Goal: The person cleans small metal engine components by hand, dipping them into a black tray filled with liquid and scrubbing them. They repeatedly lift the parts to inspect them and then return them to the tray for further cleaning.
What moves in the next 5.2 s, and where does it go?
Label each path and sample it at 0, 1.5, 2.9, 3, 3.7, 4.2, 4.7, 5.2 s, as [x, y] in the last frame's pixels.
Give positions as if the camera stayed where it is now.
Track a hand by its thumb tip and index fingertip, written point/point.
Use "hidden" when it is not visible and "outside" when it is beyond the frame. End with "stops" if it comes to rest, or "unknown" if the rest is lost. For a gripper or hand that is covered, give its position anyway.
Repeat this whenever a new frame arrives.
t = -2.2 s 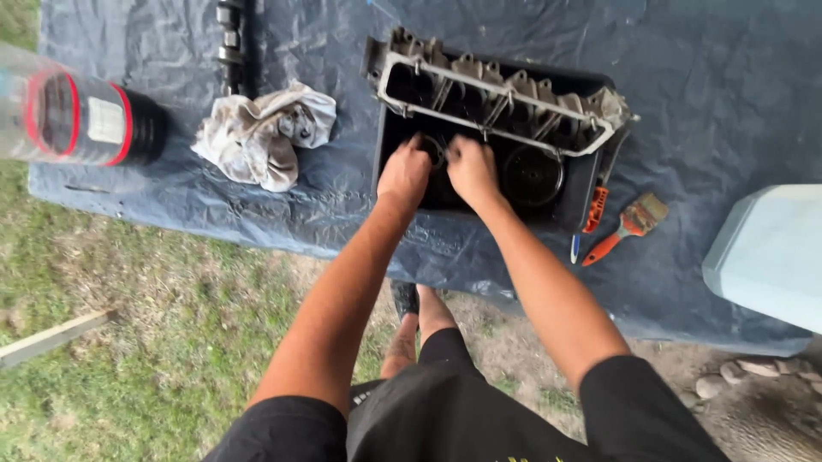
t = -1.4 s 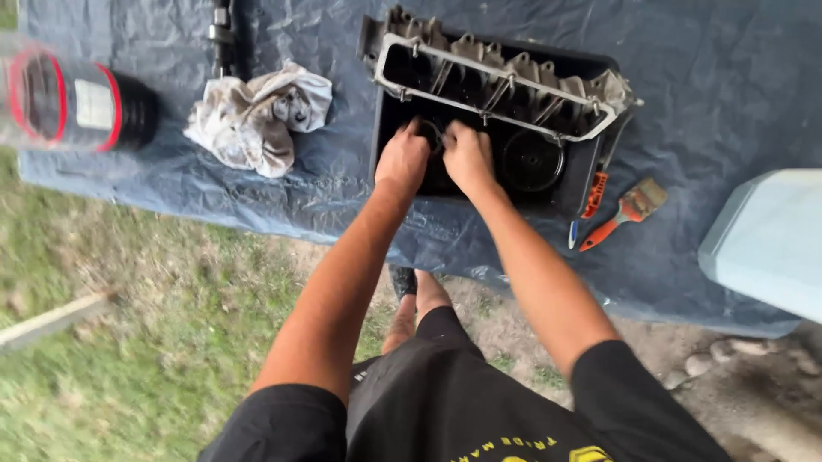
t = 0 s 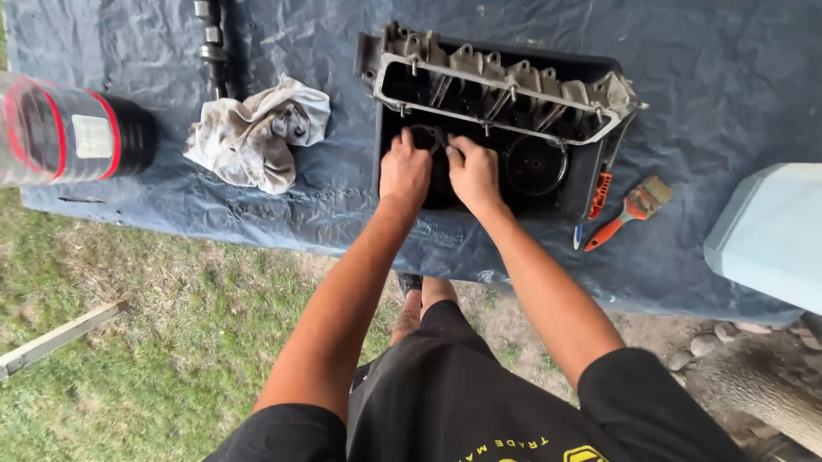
small round metal flanged cover: [423, 141] [426, 140] [426, 139] [425, 141] [430, 147] [452, 165] [449, 169] [434, 154]
small dark scrubbing brush: [450, 145] [444, 136] [443, 136] [448, 145] [461, 148] [508, 178] [510, 172] [479, 159]
left hand: [416, 159]/[414, 155] [421, 157]/[420, 155] [419, 155]/[418, 151] [418, 156]/[418, 152] [424, 162]/[420, 157] [456, 195]/[447, 148] [460, 189]/[457, 158] [430, 159]/[424, 157]
right hand: [449, 145]/[446, 141] [448, 133]/[442, 132] [448, 134]/[442, 133] [452, 145]/[446, 144] [467, 151]/[462, 146] [514, 184]/[511, 174] [517, 180]/[513, 173] [484, 169]/[480, 156]

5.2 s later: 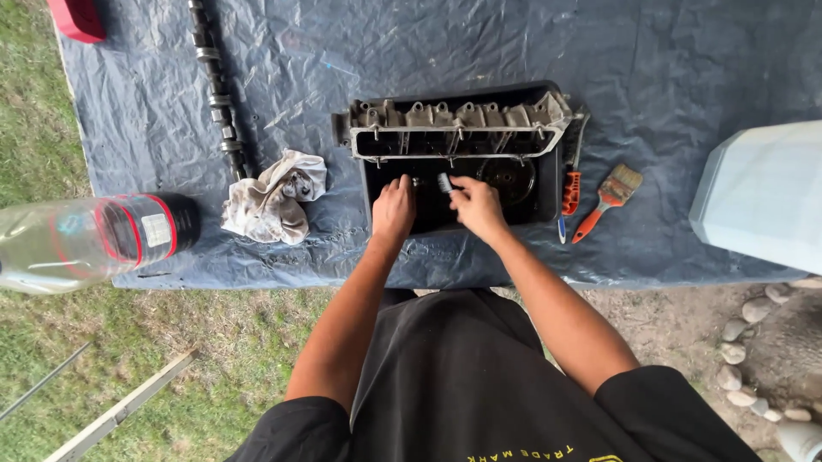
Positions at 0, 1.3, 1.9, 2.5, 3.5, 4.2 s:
small round metal flanged cover: [415, 186] [434, 185] [440, 178] [433, 180] stops
left hand: [412, 191]/[406, 190] [423, 192]/[424, 191] [422, 184]/[426, 179] [418, 181]/[418, 183] stops
right hand: [453, 194]/[449, 182] [453, 186]/[449, 183] [455, 184]/[449, 182] [447, 178]/[444, 174] [446, 187]/[441, 186] [448, 186]/[443, 184]

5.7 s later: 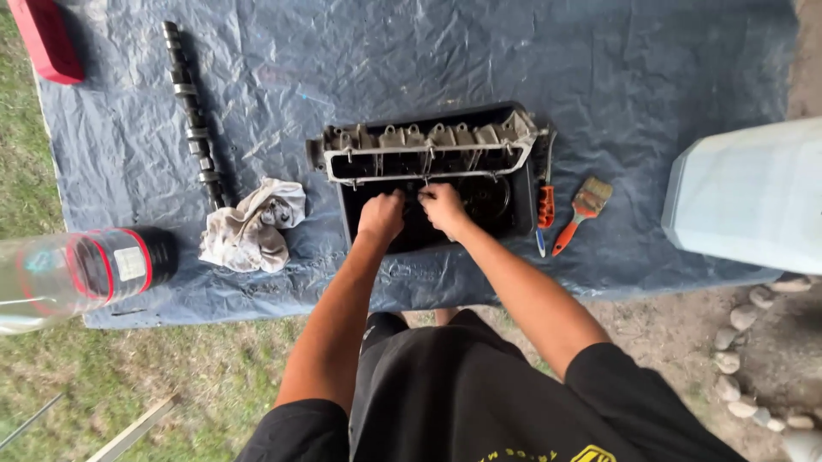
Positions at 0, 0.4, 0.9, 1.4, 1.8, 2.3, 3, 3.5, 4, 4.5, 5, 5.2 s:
small round metal flanged cover: [408, 200] [400, 218] [400, 210] [412, 198] [424, 199] [422, 212] [428, 210] [412, 204] [405, 207] [408, 211] [421, 214] [409, 208]
small dark scrubbing brush: [421, 195] [447, 213] [425, 191] [433, 172] [439, 175] [439, 184] [449, 182] [466, 170] [473, 171] [479, 175] [473, 173] [467, 170]
left hand: [395, 212]/[397, 201] [401, 220]/[402, 213] [403, 214]/[406, 200] [411, 205]/[421, 182] [405, 213]/[418, 179] [407, 222]/[416, 190] [407, 222]/[423, 187] [420, 204]/[407, 189] [406, 205]/[404, 201] [404, 199]/[416, 197] [405, 209]/[425, 205] [387, 209]/[409, 202]
right hand: [420, 196]/[416, 194] [451, 220]/[450, 210] [431, 211]/[429, 190] [431, 199]/[439, 162] [440, 206]/[446, 165] [441, 217]/[447, 177] [450, 213]/[455, 176] [468, 200]/[473, 152] [452, 206]/[482, 145] [448, 213]/[485, 146] [466, 208]/[479, 152] [448, 212]/[477, 147]

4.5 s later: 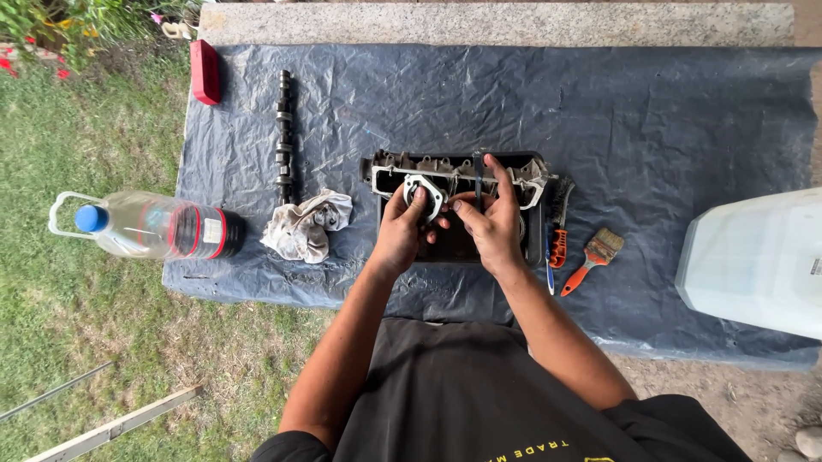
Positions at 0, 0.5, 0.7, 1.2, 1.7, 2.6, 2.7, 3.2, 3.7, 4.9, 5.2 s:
small round metal flanged cover: [424, 198] [434, 204] [426, 200] [423, 205] [417, 190] [424, 188] [428, 187] [414, 192] [405, 194] [397, 176] [398, 169]
small dark scrubbing brush: [479, 177] [479, 181] [475, 177] [458, 184] [456, 168] [457, 170] [463, 169] [433, 194] [461, 178] [455, 167] [476, 162]
left hand: [422, 188]/[432, 190] [421, 193]/[438, 198] [409, 195]/[427, 197] [435, 227]/[419, 195] [410, 214]/[401, 180] [408, 174]/[415, 171] [412, 179]/[419, 170] [393, 178]/[413, 172] [384, 179]/[410, 173] [327, 172]/[391, 143] [323, 167]/[392, 133]
right hand: [453, 202]/[487, 157] [471, 207]/[486, 167] [456, 208]/[485, 162] [437, 209]/[468, 164] [440, 193]/[458, 160] [432, 199]/[455, 159] [436, 198]/[457, 157] [425, 223]/[434, 175] [471, 193]/[480, 162] [454, 189]/[486, 149] [466, 187]/[494, 147]

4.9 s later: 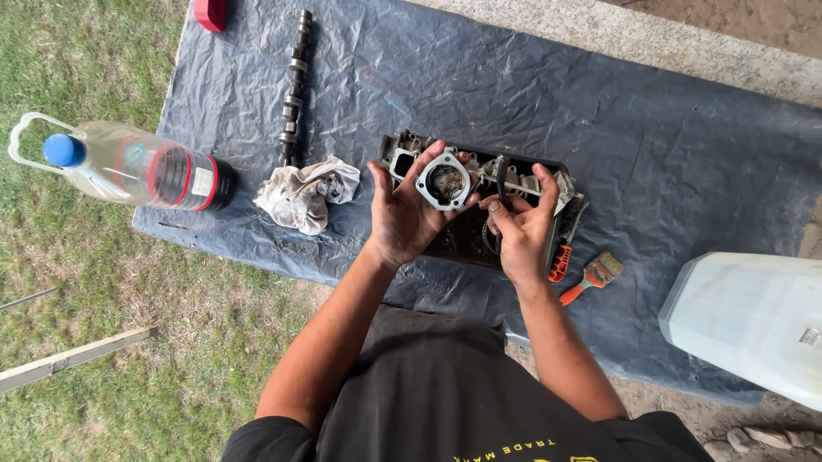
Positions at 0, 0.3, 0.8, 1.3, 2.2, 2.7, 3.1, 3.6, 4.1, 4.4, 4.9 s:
small round metal flanged cover: [444, 181] [451, 177] [458, 175] [462, 175] [464, 167] [463, 166] [462, 170] [461, 176] [461, 180] [468, 179] [468, 195]
small dark scrubbing brush: [501, 178] [523, 178] [521, 181] [518, 181] [512, 185] [512, 186] [511, 186] [511, 187] [518, 185] [528, 189] [528, 194]
left hand: [367, 161]/[444, 142] [368, 157]/[452, 135] [359, 157]/[461, 125] [366, 155]/[466, 123] [364, 147]/[467, 116] [365, 147]/[466, 116] [364, 150]/[466, 120] [364, 155]/[464, 125] [378, 160]/[463, 129] [459, 201]/[459, 136] [459, 214]/[463, 151]
right hand: [495, 202]/[538, 167] [506, 201]/[546, 166] [486, 205]/[553, 166] [491, 203]/[549, 162] [484, 202]/[543, 162] [490, 204]/[539, 167] [491, 205]/[536, 169] [489, 208]/[532, 170] [497, 208]/[515, 177] [502, 207]/[518, 175] [499, 216]/[515, 181]

